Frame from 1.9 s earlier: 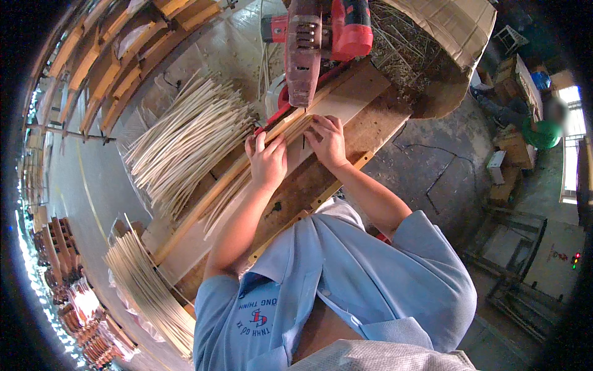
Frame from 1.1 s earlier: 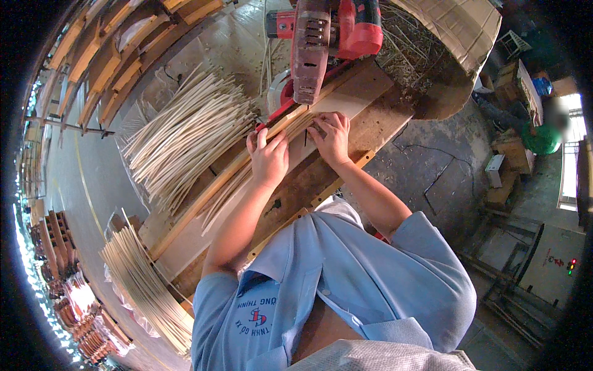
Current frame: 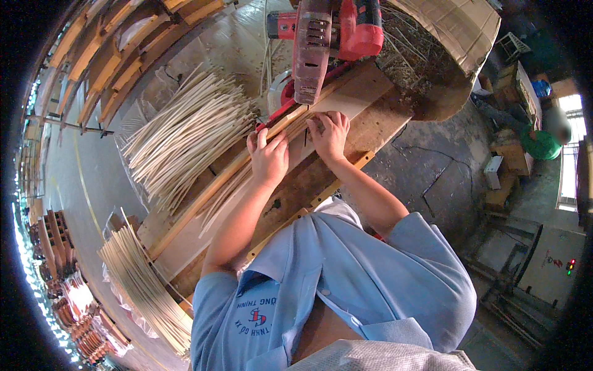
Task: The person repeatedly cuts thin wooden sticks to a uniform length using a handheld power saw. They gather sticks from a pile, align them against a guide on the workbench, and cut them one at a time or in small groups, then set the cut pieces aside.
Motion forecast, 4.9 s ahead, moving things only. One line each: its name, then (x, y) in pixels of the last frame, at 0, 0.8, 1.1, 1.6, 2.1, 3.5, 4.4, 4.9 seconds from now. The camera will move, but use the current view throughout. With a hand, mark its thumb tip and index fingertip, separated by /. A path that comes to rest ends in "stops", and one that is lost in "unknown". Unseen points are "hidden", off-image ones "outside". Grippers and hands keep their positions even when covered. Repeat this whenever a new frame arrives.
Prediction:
right hand: (308, 122)/(317, 114) (308, 123)/(315, 115) (308, 122)/(316, 114) (308, 123)/(314, 114) (307, 123)/(314, 115) (312, 143)/(313, 119) (307, 143)/(307, 120) (306, 140)/(306, 118)

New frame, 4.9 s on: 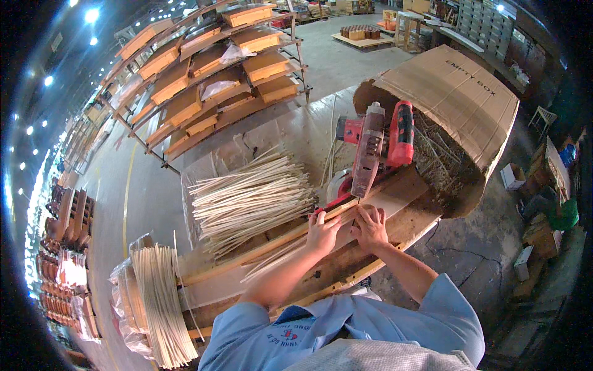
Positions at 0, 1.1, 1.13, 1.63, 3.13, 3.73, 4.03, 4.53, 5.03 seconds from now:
red and grey power miter saw: (380, 146) (377, 148) (374, 147) (370, 145) (374, 171) (373, 176) (372, 176) (371, 179) (371, 182)
right hand: (352, 229)/(355, 211) (415, 120)/(412, 121) (409, 114)/(407, 111) (383, 105)/(385, 106) (386, 189)/(381, 176) (384, 197)/(381, 182) (382, 201)/(379, 185) (379, 207)/(379, 190) (374, 216)/(376, 199)

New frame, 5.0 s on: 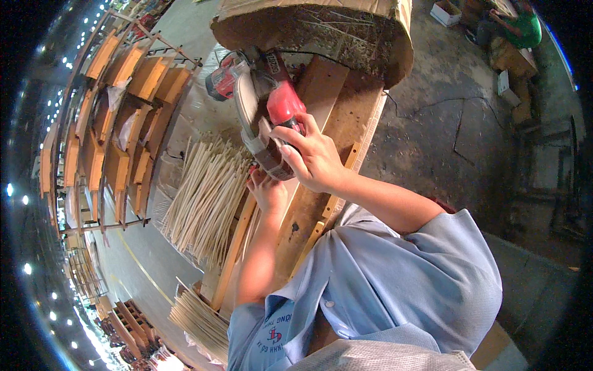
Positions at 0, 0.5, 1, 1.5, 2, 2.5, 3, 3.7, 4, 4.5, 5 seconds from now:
small bundle of thin wooden sticks: (258, 206) (260, 209) (263, 210) (256, 209) (247, 225) (187, 215) hidden hidden hidden hidden hidden
red and grey power miter saw: (267, 114) (252, 101) (247, 77) stops
single thin wooden stick: hidden hidden (217, 311) (217, 311) (217, 311) (217, 311) (217, 311) (217, 311) (217, 311) (211, 297) (220, 301)
thick bundle of thin wooden sticks: hidden hidden hidden hidden hidden hidden hidden hidden hidden (229, 345) (217, 323)
left hand: (280, 170)/(279, 160) (279, 172)/(279, 162) (281, 172)/(282, 162) (274, 184)/(266, 172) (258, 211)/(242, 201) (197, 203)/(192, 201) (197, 201)/(187, 196) (233, 346)/(227, 350) (231, 352)/(220, 358) (231, 352)/(218, 356) (240, 338)/(231, 336)
right hand: (286, 150)/(275, 131) (264, 107)/(266, 69) (298, 97)/(292, 93) (272, 157)/(273, 163) (259, 165)/(254, 169) (266, 218)/(272, 216) (268, 217)/(273, 214) (237, 291)/(244, 288) (231, 312)/(238, 310) (220, 303)/(227, 306) (215, 295)/(221, 302)

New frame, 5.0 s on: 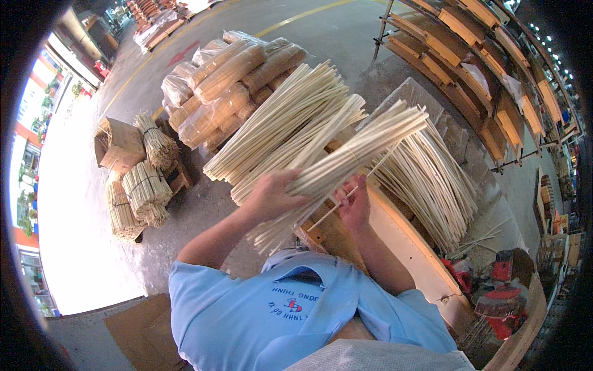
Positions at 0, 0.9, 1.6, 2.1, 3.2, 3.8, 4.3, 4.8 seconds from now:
single thin wooden stick: (359, 185) (405, 177) (387, 130) (469, 132) (475, 294) hidden hidden hidden
thick bundle of thin wooden sticks: (334, 171) (352, 194) (344, 197) (361, 199) (387, 204) (357, 192) (344, 193) (323, 174)
slim bundle of thin wooden sticks: (317, 144) (317, 144) (317, 144) (317, 144) (317, 144) (317, 144) (325, 169) (306, 146)
left hand: (305, 201)/(299, 174) (332, 220)/(326, 176) (331, 208)/(341, 180) (332, 217)/(347, 188) (324, 212)/(332, 181) (335, 212)/(332, 183) (319, 188)/(311, 157) (298, 166)/(282, 130)
right hand: (364, 176)/(347, 174) (372, 191)/(374, 193) (386, 163)/(390, 164) (453, 133)/(455, 138) (443, 283)/(432, 278) (355, 202)/(332, 193) (335, 197)/(319, 193) (315, 169)/(308, 166)

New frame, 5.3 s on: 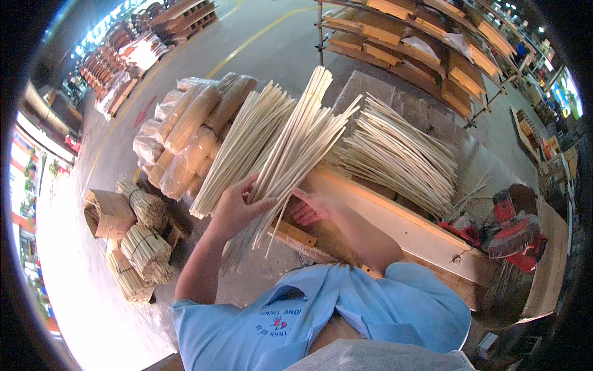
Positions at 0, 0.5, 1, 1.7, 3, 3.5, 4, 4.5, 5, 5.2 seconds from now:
slim bundle of thin wooden sticks: (278, 169) (315, 178) (270, 171) (314, 204) (294, 226) (270, 173) (266, 160) (264, 160) (306, 196) (278, 215)
left hand: (272, 202)/(262, 176) (311, 205)/(306, 197) (270, 200)/(266, 192) (307, 235)/(303, 214) (293, 245)/(290, 228) (273, 190)/(270, 177) (266, 180)/(263, 161) (268, 174)/(257, 152) (311, 220)/(300, 209) (288, 226)/(283, 210)
right hand: (292, 186)/(291, 207) (334, 165)/(321, 171) (317, 163)/(310, 175) (363, 158)/(365, 154) (412, 124)/(414, 123) (411, 172)/(412, 176) (389, 240)/(391, 247) (453, 266)/(441, 263) (315, 201)/(303, 197) (289, 205)/(276, 198)

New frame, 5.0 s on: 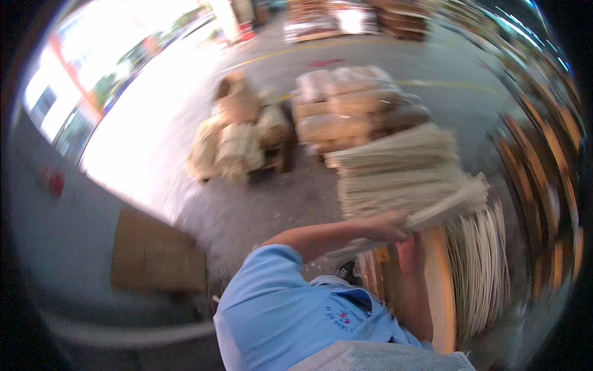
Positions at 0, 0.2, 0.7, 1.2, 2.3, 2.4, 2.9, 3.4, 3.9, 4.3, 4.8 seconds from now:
slim bundle of thin wooden sticks: (412, 221) (385, 215) (384, 204) (373, 195) (387, 198) (392, 200) (394, 194) (391, 177) hidden hidden hidden
handful of thin wooden sticks: hidden hidden hidden hidden (409, 224) (412, 225) (417, 225) (482, 273) (467, 311) (458, 331) (465, 324)
left hand: (400, 240)/(397, 228) (383, 229)/(387, 217) (385, 217)/(384, 205) (376, 213)/(372, 210) (387, 216)/(388, 210) (389, 217)/(390, 210) (389, 210)/(388, 205) (392, 188)/(389, 175) (442, 315)/(484, 287) outside/(462, 364) (452, 367)/(454, 362)
right hand: (411, 232)/(405, 223) (395, 217)/(389, 205) (399, 211)/(396, 207) (393, 209)/(391, 206) (403, 213)/(401, 212) (405, 213)/(404, 210) (412, 214)/(406, 215) (482, 261)/(476, 264) (441, 303)/(438, 302) (430, 336)/(442, 320) (422, 325)/(428, 318)

